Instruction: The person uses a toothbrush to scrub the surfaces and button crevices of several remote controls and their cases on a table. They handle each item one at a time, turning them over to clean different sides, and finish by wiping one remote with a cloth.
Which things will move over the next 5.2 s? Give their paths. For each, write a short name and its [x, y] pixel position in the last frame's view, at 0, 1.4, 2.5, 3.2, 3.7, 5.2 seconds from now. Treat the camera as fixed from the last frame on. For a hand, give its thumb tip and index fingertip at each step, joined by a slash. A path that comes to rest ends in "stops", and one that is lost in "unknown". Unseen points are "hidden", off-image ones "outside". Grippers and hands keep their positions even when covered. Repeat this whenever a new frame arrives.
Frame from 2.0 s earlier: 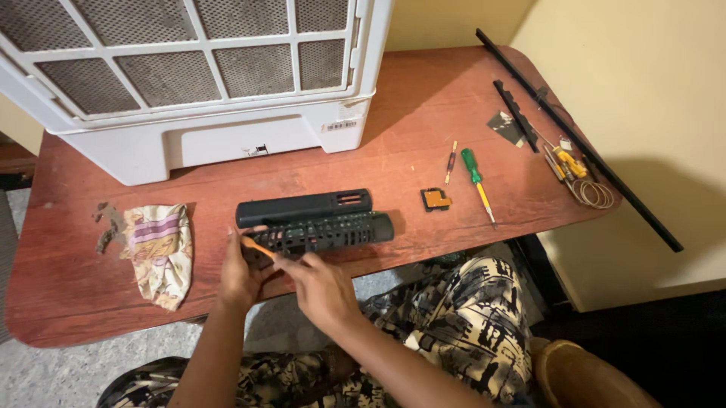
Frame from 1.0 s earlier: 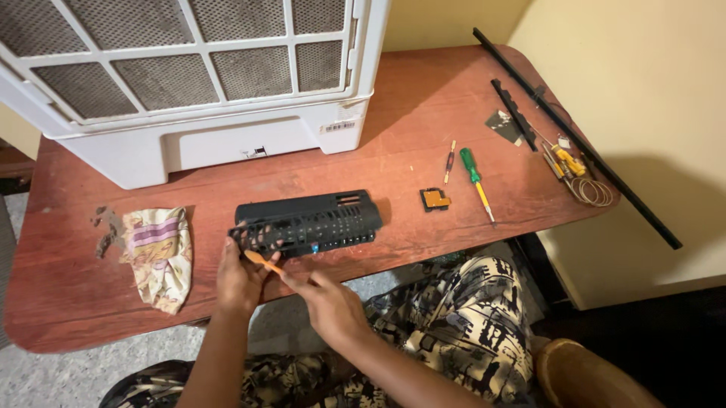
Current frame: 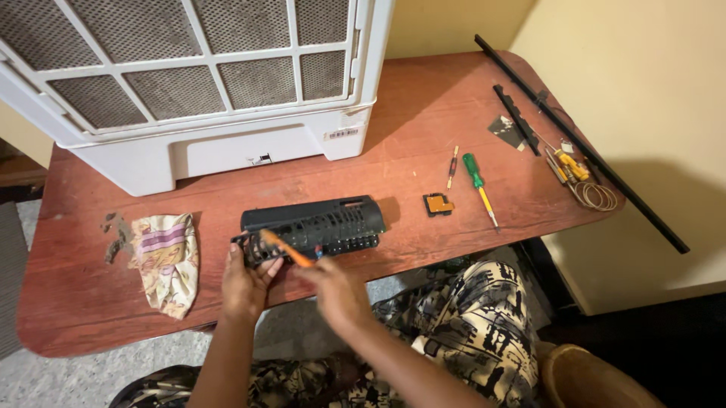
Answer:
black remote front cover: [311, 230] [298, 220] [300, 220] [299, 221] [296, 221] [303, 220]
orange toothbrush: [301, 260] [332, 251] [356, 235] [350, 250] [381, 235] [316, 244]
right hand: [319, 281]/[297, 272] [357, 275]/[340, 267] [373, 275]/[353, 258] [370, 279]/[353, 267] [394, 261]/[380, 252] [331, 266]/[323, 234]

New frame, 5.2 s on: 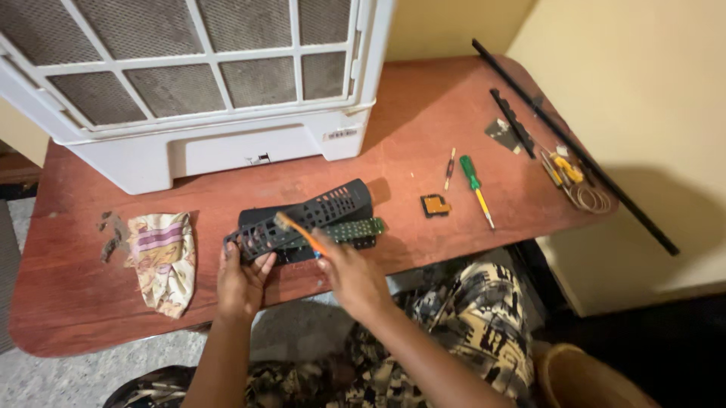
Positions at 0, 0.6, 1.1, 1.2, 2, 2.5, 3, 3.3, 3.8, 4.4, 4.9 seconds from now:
black remote front cover: [299, 220] [303, 227] [304, 230] [304, 231] [308, 232] [303, 229] [312, 232] [307, 227] [312, 232] stops
orange toothbrush: [313, 243] [329, 233] [326, 233] [319, 236] [316, 247] [373, 225] [288, 263] [309, 251] [280, 268] [270, 271] [276, 271]
right hand: [328, 265]/[320, 233] [359, 243]/[329, 235] [355, 240]/[327, 229] [352, 244]/[323, 233] [340, 253]/[317, 245] [383, 231]/[369, 219] [319, 278]/[292, 264] [335, 268]/[312, 252] [317, 287]/[284, 269] [306, 288]/[271, 269] [319, 292]/[285, 276]

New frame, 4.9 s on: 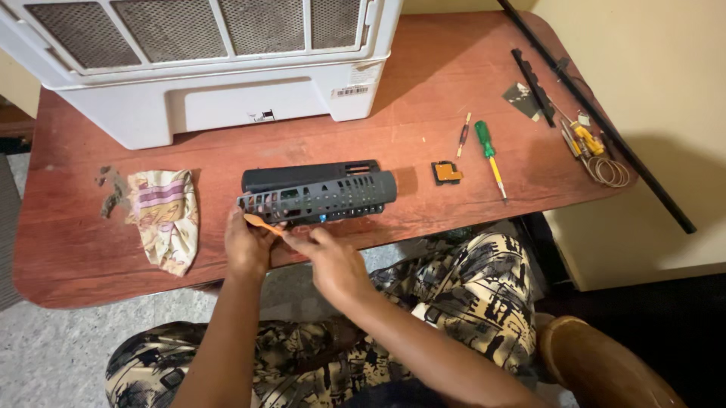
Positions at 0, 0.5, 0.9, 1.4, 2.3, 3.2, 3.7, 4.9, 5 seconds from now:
black remote front cover: [319, 197] [317, 200] [316, 204] [308, 195] [305, 191] [309, 198] [273, 283] [277, 264] [282, 268]
orange toothbrush: [281, 232] [294, 233] [317, 213] [374, 198] [328, 221] [390, 175] [404, 182] stops
cream cloth with purple stripes: [166, 218] [166, 218] [166, 218] [166, 218] [166, 218] [166, 218] [166, 218] [312, 140] [325, 126]
left hand: [235, 209]/[252, 201] [234, 210]/[248, 197] [233, 209]/[248, 198] [230, 211]/[242, 200] [227, 210]/[242, 199] [224, 210]/[237, 201] [160, 272]/[180, 256] [183, 258]/[203, 241] [198, 247]/[221, 226]
right hand: [324, 256]/[290, 239] [330, 254]/[297, 234] [344, 240]/[319, 215] [393, 219]/[375, 193] [362, 238]/[334, 214] [394, 203]/[398, 184] [206, 179]/[216, 160] [337, 108]/[334, 107] [364, 108]/[359, 97]

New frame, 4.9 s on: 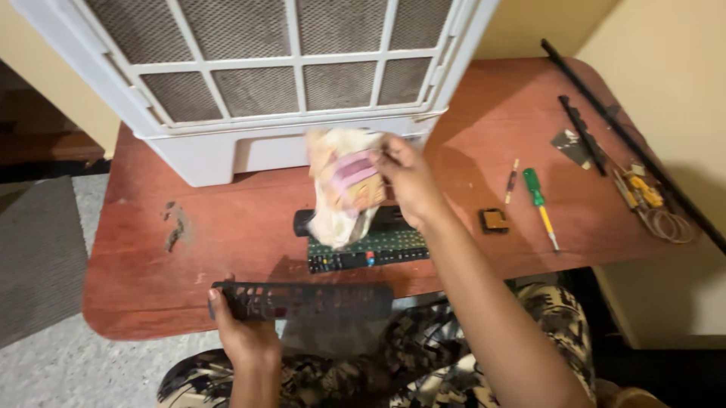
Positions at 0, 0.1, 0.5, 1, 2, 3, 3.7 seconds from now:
black remote front cover: [302, 301] [307, 307] [346, 259] [342, 261] [354, 245] [360, 244] [301, 237]
cream cloth with purple stripes: [345, 185] [359, 171] [311, 242] [316, 229] [309, 229] [307, 228] [384, 224]
left hand: [210, 298]/[229, 278] [226, 286]/[247, 264] [262, 241]/[298, 217] [266, 230]/[295, 210] [247, 228]/[300, 194] [264, 227]/[301, 209] [196, 238]/[237, 223]
right hand: [369, 151]/[365, 150] [396, 152]/[390, 141] [332, 247]/[315, 243] [320, 256]/[325, 217] [322, 252]/[296, 240] [308, 263]/[292, 242] [386, 242]/[374, 219]

